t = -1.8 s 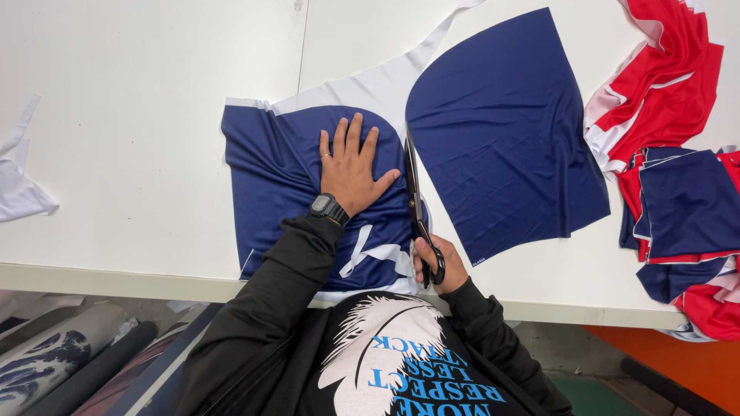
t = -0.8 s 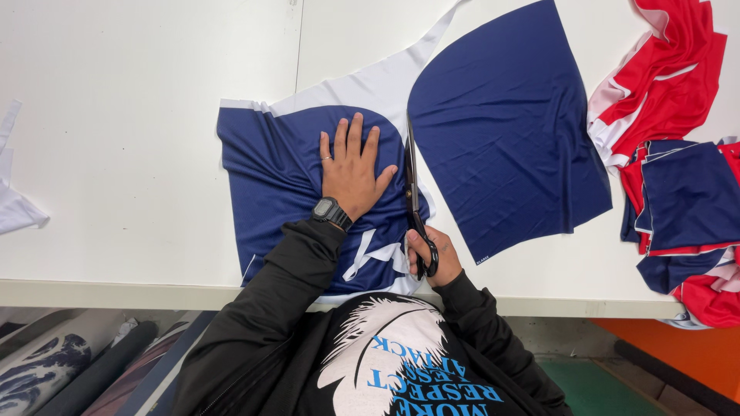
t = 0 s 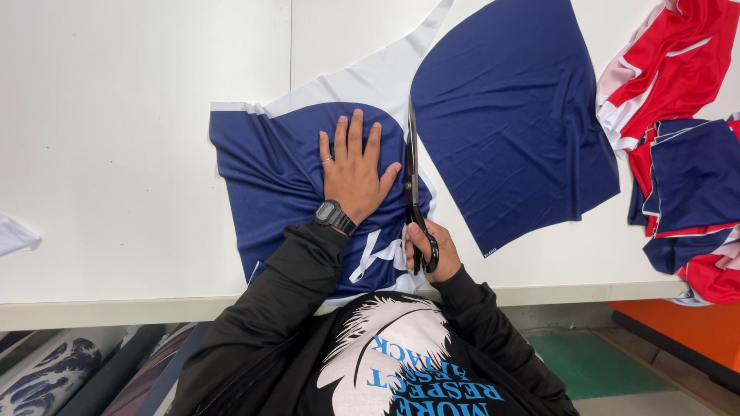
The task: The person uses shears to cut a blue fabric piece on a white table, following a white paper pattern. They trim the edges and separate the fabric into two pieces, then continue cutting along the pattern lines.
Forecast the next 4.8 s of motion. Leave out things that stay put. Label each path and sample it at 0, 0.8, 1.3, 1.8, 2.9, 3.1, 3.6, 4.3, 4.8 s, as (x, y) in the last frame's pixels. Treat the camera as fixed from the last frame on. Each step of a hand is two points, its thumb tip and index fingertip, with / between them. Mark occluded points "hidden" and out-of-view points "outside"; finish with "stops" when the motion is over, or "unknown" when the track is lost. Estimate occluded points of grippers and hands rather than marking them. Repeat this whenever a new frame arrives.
black-handled fabric shears: (413, 196) (408, 195) (410, 192) (406, 190) (489, 201) (519, 175) (493, 153) (575, 119) (339, 231)
navy fabric panel with white border: (310, 194) (310, 194) (310, 194) (310, 194) (313, 184) (325, 190) (328, 271) (328, 271) (253, 224)
plain navy fabric panel: (512, 121) (512, 121) (512, 121) (512, 121) (512, 121) (527, 135) (510, 153) (535, 149) (566, 254)
left hand: (397, 166)/(376, 124) (394, 165)/(376, 124) (393, 163)/(376, 124) (392, 162)/(376, 123) (385, 144)/(374, 101) (385, 132)/(374, 91) outside outside (217, 261)/(206, 253)
right hand: (412, 223)/(408, 239) (402, 223)/(398, 239) (410, 220)/(401, 237) (400, 220)/(395, 237) (463, 248)/(484, 241) (510, 208)/(544, 193) (486, 186)/(513, 170) (553, 162)/(586, 158) (373, 249)/(378, 227)

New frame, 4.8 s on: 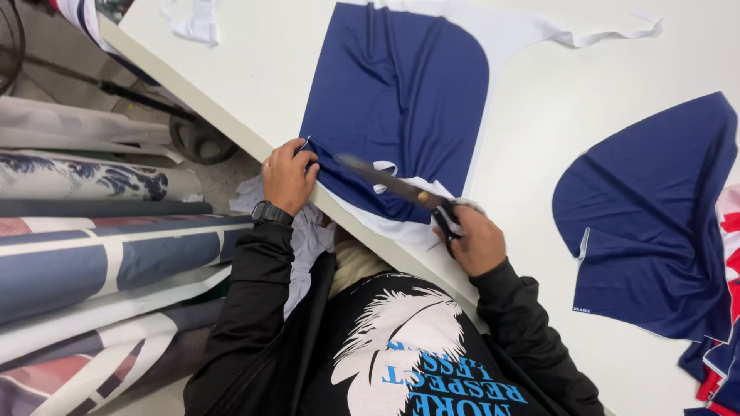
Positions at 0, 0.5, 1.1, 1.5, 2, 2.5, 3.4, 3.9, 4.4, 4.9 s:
black-handled fabric shears: (424, 199) (586, 124) (400, 226) (658, 106) outside outside outside outside (654, 86) (556, 116)
navy fabric panel with white border: (397, 110) (436, 130) (441, 143) (451, 154) outside outside (625, 107) outside (509, 65) (493, 79)
left hand: (318, 169)/(316, 156) (410, 281)/(423, 267) (328, 97)/(324, 93) (305, 32)/(316, 34) (450, 3)/outside (548, 137)/(548, 114) (434, 49)/(432, 36) outside (419, 158)/(418, 133) (414, 182)/(413, 152)
right hand: (443, 231)/(459, 214) (589, 168)/(612, 162) (435, 244)/(438, 230) (608, 165)/(629, 158) outside outside outside outside (613, 129)/(656, 121) (553, 154)/(579, 144)

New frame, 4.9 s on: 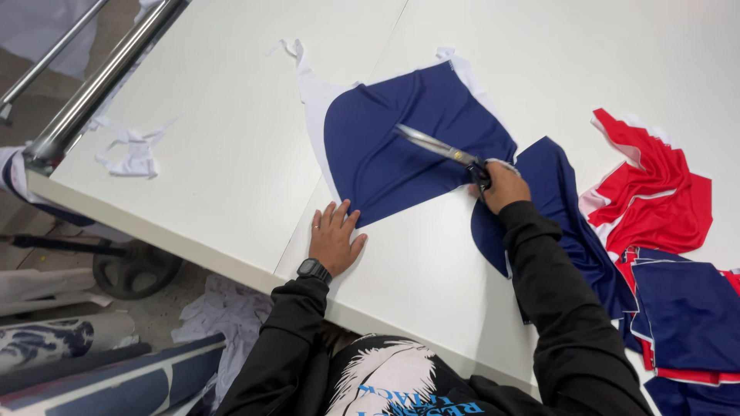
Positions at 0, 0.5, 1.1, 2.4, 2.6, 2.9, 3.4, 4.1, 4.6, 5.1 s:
black-handled fabric shears: (462, 158) (436, 277) (418, 292) (421, 291) (421, 289) (424, 292) (418, 285) (416, 285) (413, 279) (410, 274)
left hand: (363, 237)/(356, 211) (362, 246)/(354, 224) (370, 253)/(364, 231) (379, 255)/(371, 233) (380, 256)/(372, 234) (380, 256)/(373, 235) stops
right hand: (470, 188)/(487, 176) (444, 315)/(443, 318) (430, 321)/(438, 334) (428, 322)/(441, 333) (429, 318)/(442, 331) (435, 321)/(448, 333) (426, 315)/(441, 328) (425, 312)/(438, 327) (419, 305)/(432, 320) (419, 300)/(433, 317)

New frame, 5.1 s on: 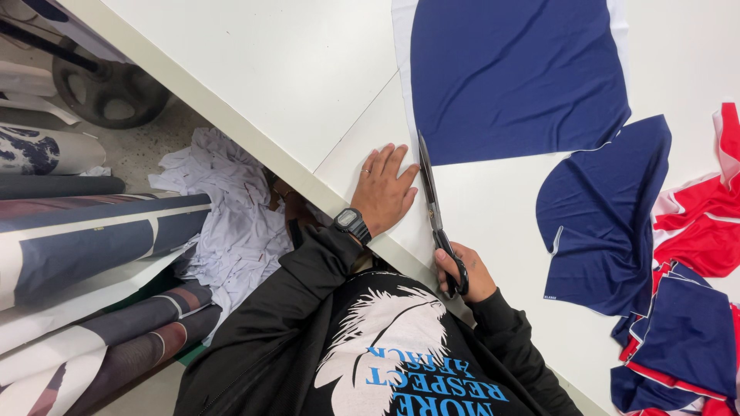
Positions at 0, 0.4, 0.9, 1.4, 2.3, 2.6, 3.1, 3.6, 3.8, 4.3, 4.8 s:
black-handled fabric shears: (435, 217) (433, 215) (432, 216) (429, 208) (428, 205) (427, 201) (428, 197) (429, 189) (428, 188) (428, 182) (424, 179)
left hand: (413, 190)/(415, 165) (414, 191)/(415, 166) (404, 160)/(410, 132) (405, 161)/(411, 134) (404, 162)/(412, 139) (404, 162)/(413, 140) (405, 162)/(413, 140) (406, 161)/(414, 139) (407, 160)/(414, 139) (402, 141)/(409, 112) (402, 141)/(407, 110)
right hand: (437, 249)/(442, 268) (433, 247)/(437, 263) (436, 246)/(440, 266) (429, 238)/(434, 257) (428, 235)/(430, 254) (426, 230)/(431, 250) (428, 225)/(430, 248) (427, 217)/(430, 238) (426, 218)/(430, 239) (429, 211)/(432, 234) (422, 207)/(425, 229)

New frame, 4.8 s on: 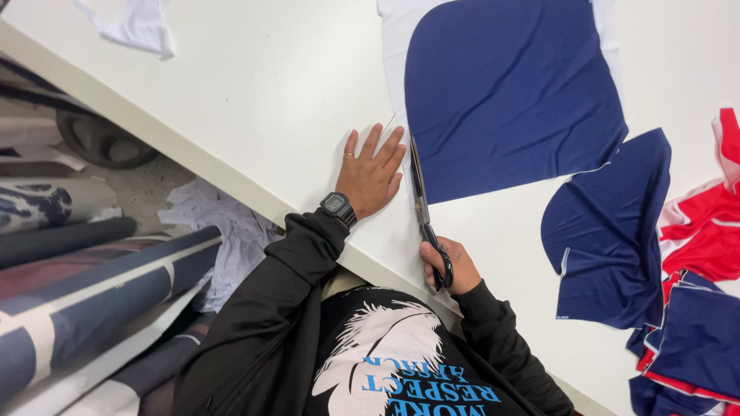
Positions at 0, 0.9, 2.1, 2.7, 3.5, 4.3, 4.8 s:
black-handled fabric shears: (422, 211) (419, 208) (420, 200) (420, 195) (419, 183) (421, 176) (421, 174)
left hand: (398, 176)/(401, 146) (399, 180)/(400, 154) (401, 182)/(400, 160) (402, 181)/(400, 160) (403, 174)/(404, 156) (394, 132)/(404, 106) (397, 133)/(406, 106)
right hand: (422, 241)/(426, 261) (416, 237)/(420, 256) (419, 229)/(423, 251) (419, 221)/(421, 243) (417, 213)/(417, 233) (419, 203)/(422, 228) (414, 202)/(417, 224)

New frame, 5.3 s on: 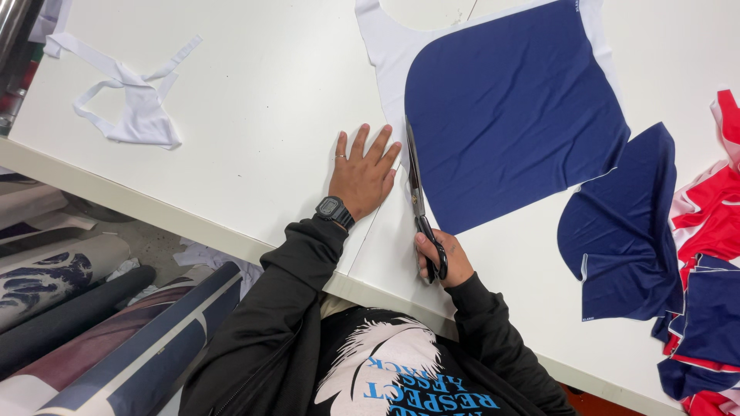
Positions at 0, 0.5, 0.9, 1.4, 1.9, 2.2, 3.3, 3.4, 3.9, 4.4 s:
black-handled fabric shears: (417, 203) (416, 198) (416, 193) (421, 188) (420, 184) (419, 176) (417, 169) (415, 167) (410, 170) (409, 159)
left hand: (392, 172)/(396, 144) (394, 169)/(399, 138) (396, 165)/(402, 134) (397, 143)/(404, 112) (398, 141)/(405, 110) (399, 141)/(405, 111) (399, 142)/(405, 110) (399, 143)/(407, 113) (394, 116)/(404, 84) (396, 113)/(405, 81)
right hand: (417, 232)/(423, 253) (415, 227)/(418, 250) (415, 224)/(415, 244) (419, 217)/(419, 240) (416, 214)/(417, 236) (415, 205)/(415, 228) (410, 196)/(408, 220) (409, 195)/(408, 219) (405, 195)/(404, 223) (400, 182)/(397, 210)

